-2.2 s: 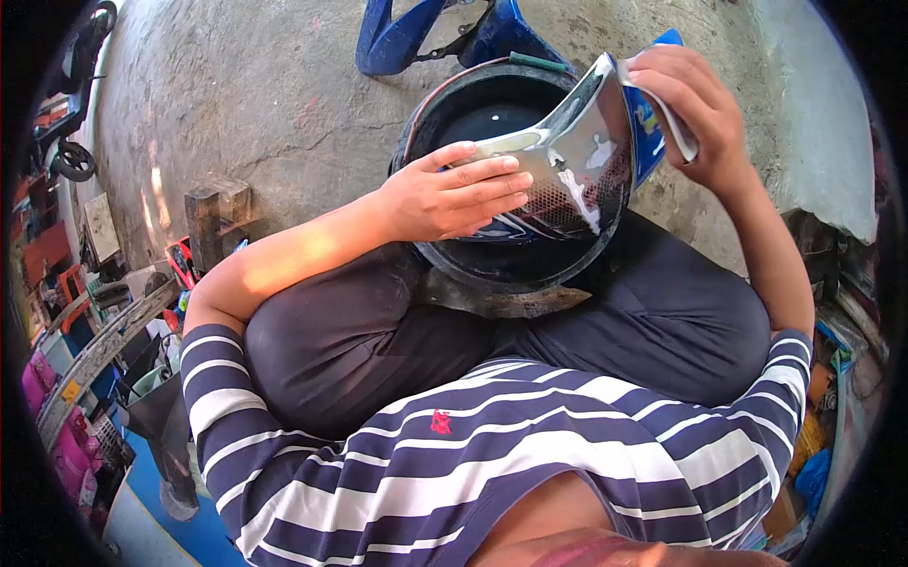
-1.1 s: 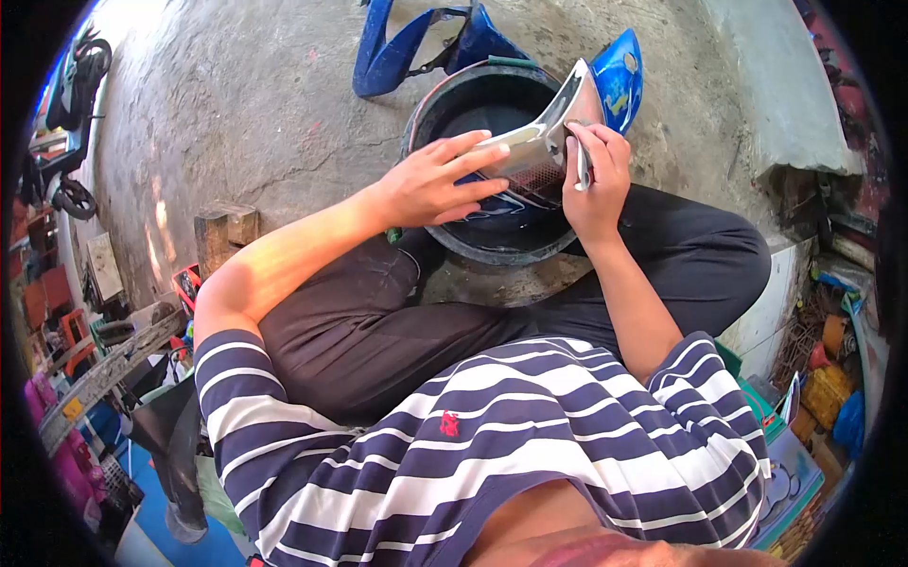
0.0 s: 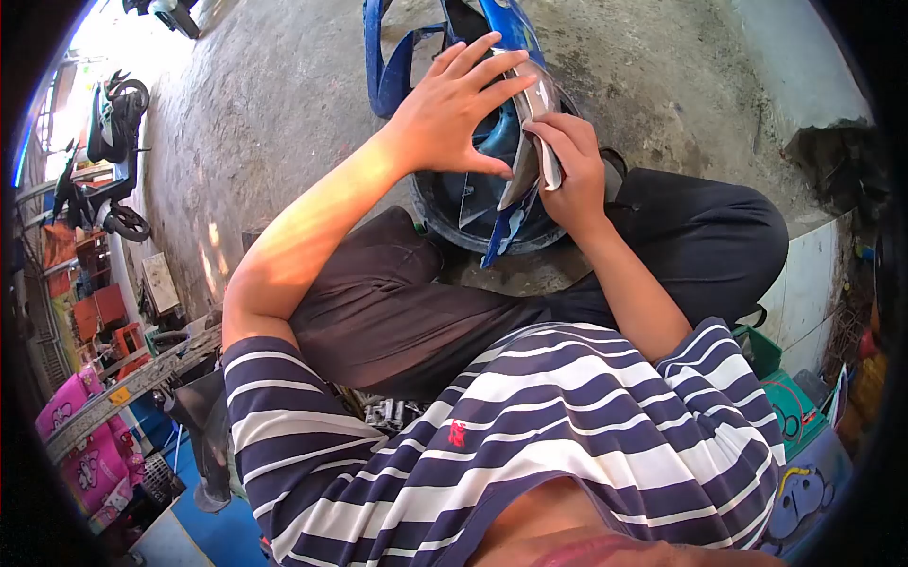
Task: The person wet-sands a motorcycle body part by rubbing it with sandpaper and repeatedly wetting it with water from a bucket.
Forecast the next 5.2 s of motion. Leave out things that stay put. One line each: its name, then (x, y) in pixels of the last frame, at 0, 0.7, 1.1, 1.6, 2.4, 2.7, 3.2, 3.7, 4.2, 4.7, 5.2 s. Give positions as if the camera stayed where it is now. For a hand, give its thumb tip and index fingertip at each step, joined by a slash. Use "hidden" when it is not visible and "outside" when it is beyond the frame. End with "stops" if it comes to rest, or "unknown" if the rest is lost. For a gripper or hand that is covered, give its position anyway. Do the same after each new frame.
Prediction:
folded reddish-brown sandpaper: (548, 162) (539, 178) (542, 176) (534, 176) (554, 156) stops
left hand: (506, 164)/(539, 75) (510, 170)/(501, 38) (511, 166)/(510, 35) (505, 161)/(502, 34) (514, 167)/(511, 38) stops
right hand: (537, 156)/(531, 125) (514, 174)/(517, 138) (518, 168)/(522, 133) (513, 173)/(515, 133) (529, 161)/(535, 124) (531, 159)/(533, 121) (532, 161)/(534, 120) (534, 158)/(534, 126) stops

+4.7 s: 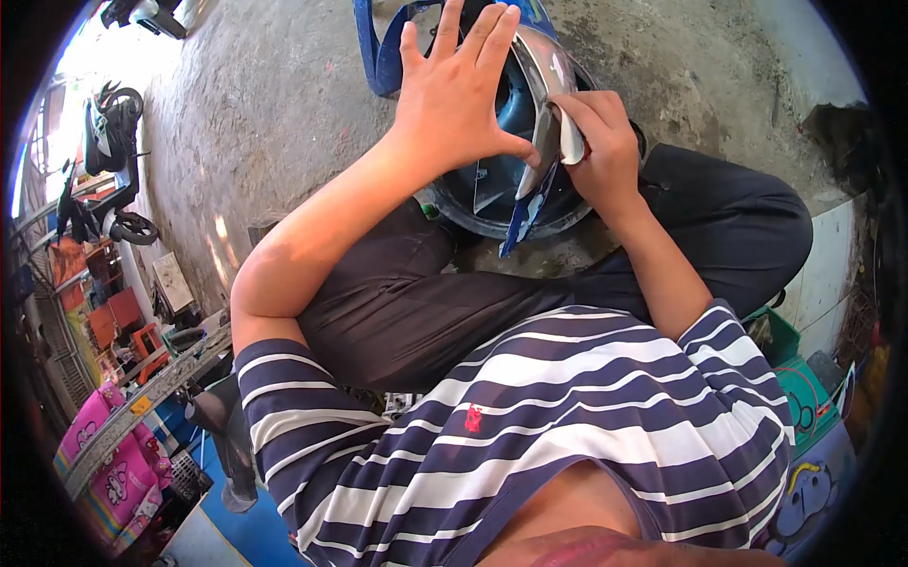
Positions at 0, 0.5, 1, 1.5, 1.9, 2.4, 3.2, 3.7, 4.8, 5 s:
folded reddish-brown sandpaper: (570, 136) (567, 140) (568, 145) (563, 156) (569, 147) (571, 141) (573, 151) (575, 144) (567, 154) (573, 145)

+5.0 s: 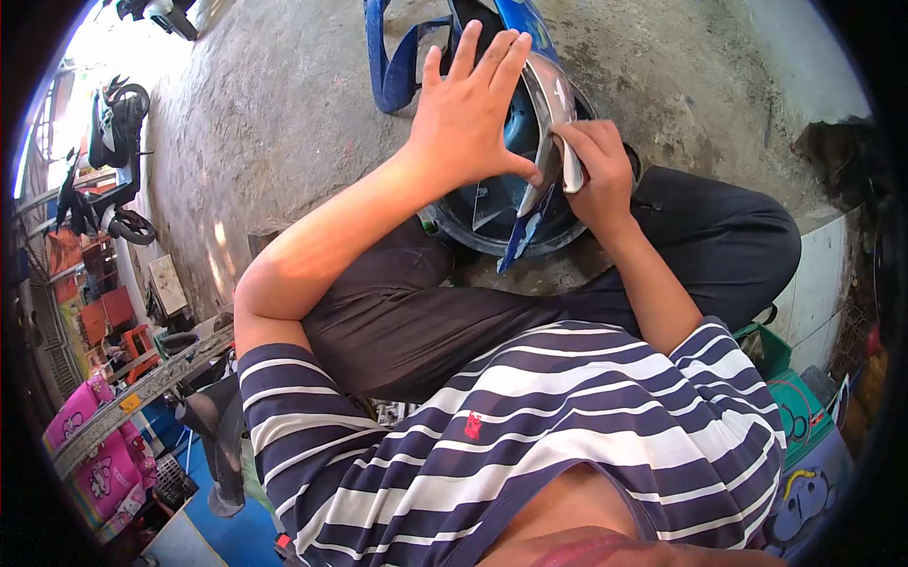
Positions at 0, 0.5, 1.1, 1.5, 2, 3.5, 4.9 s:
blue and silver motorcycle fairing: hidden (547, 117) (547, 116) (548, 115) (548, 114) (529, 132) (535, 124)
folded reddish-brown sandpaper: (570, 164) (579, 174) (586, 169) (582, 169) (563, 180) (611, 146) (621, 116)
right hand: (553, 161)/(556, 126) (560, 161)/(554, 132) (561, 151)/(556, 129) (557, 150)/(554, 128) (544, 169)/(547, 133) (595, 132)/(592, 115) (605, 107)/(605, 87)

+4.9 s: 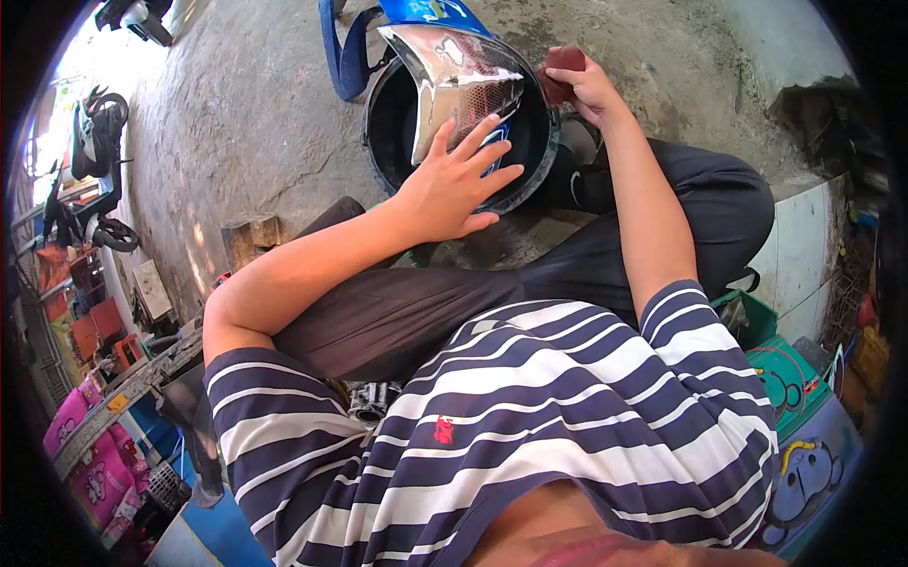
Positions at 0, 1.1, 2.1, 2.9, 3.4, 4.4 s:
blue and silver motorcycle fairing: (465, 85) (464, 85) (458, 84) (405, 86) (404, 96) (390, 72)
folded reddish-brown sandpaper: (560, 74) (553, 76) (541, 87) stops
left hand: (491, 218)/(520, 170) (492, 222)/(522, 177) (485, 172)/(443, 125) (351, 123)/(295, 94) (325, 127)/(280, 81) (413, 129)/(341, 93)
right hand: (547, 70)/(548, 51) (537, 70)/(548, 55) (553, 40)/(561, 39) (519, 55)/(525, 50) (471, 81)/(477, 77) (482, 90)/(487, 88)

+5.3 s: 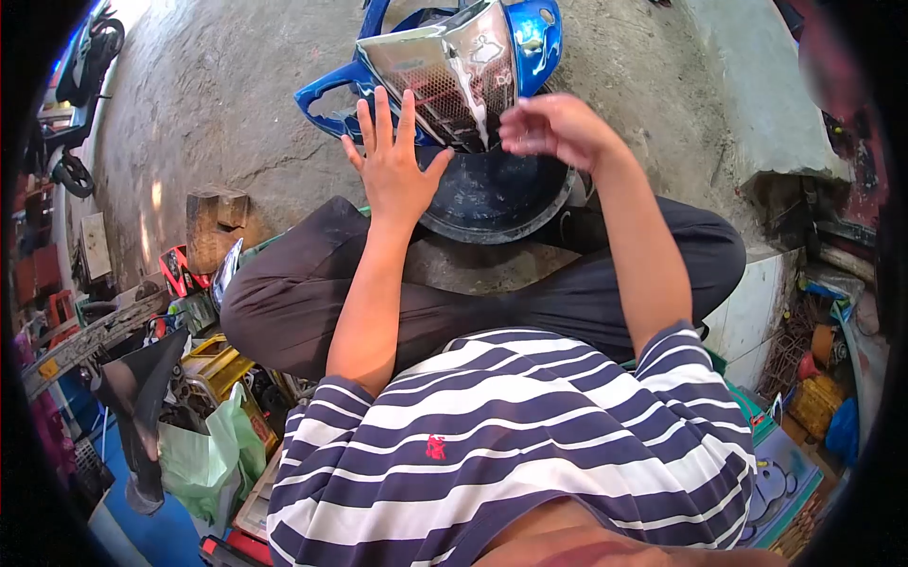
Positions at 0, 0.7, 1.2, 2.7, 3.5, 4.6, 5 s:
blue and silver motorcycle fairing: (463, 82) (473, 99) (476, 103) (483, 113) stops
left hand: (450, 152)/(410, 92) (456, 178)/(428, 114) (455, 179)/(431, 116) (452, 189)/(437, 129) (454, 191)/(435, 131) stops
right hand: (518, 99)/(505, 120) (518, 136)/(515, 134) (506, 182)/(506, 176) (492, 197)/(490, 195) (496, 97)/(491, 115) (523, 48)/(511, 62) (521, 194)/(522, 195)

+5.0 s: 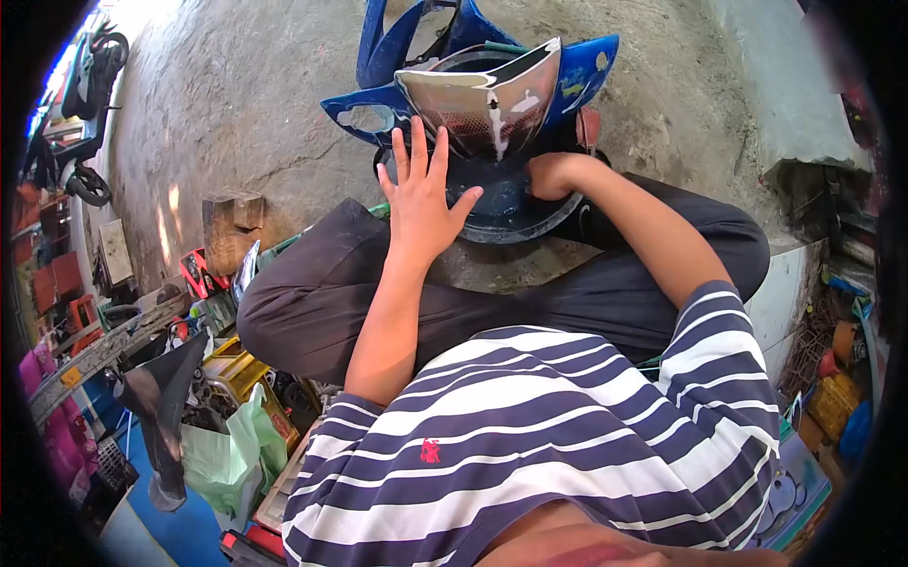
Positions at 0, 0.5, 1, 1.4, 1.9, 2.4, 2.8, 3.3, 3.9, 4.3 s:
blue and silver motorcycle fairing: (491, 108) (491, 105) (479, 106) (487, 114) (492, 117) (497, 118) (506, 107) (498, 118) (499, 119) (517, 105)
left hand: (472, 190)/(442, 128) (472, 190)/(443, 127) (473, 192)/(446, 130) (477, 196)/(452, 141) (511, 194)/(500, 179) (519, 187)/(514, 200) (507, 109)/(515, 136) (506, 176)/(506, 171) (523, 196)/(505, 202) (528, 115)/(527, 92)
right hand: (537, 188)/(539, 189) (501, 179)/(498, 195) (493, 56)/(474, 75) (529, 99)/(523, 106) (531, 94)/(520, 103) (538, 66)/(524, 103) (549, 57)/(526, 101) (561, 58)/(528, 101) (548, 60)/(527, 100) (552, 61)/(530, 102)

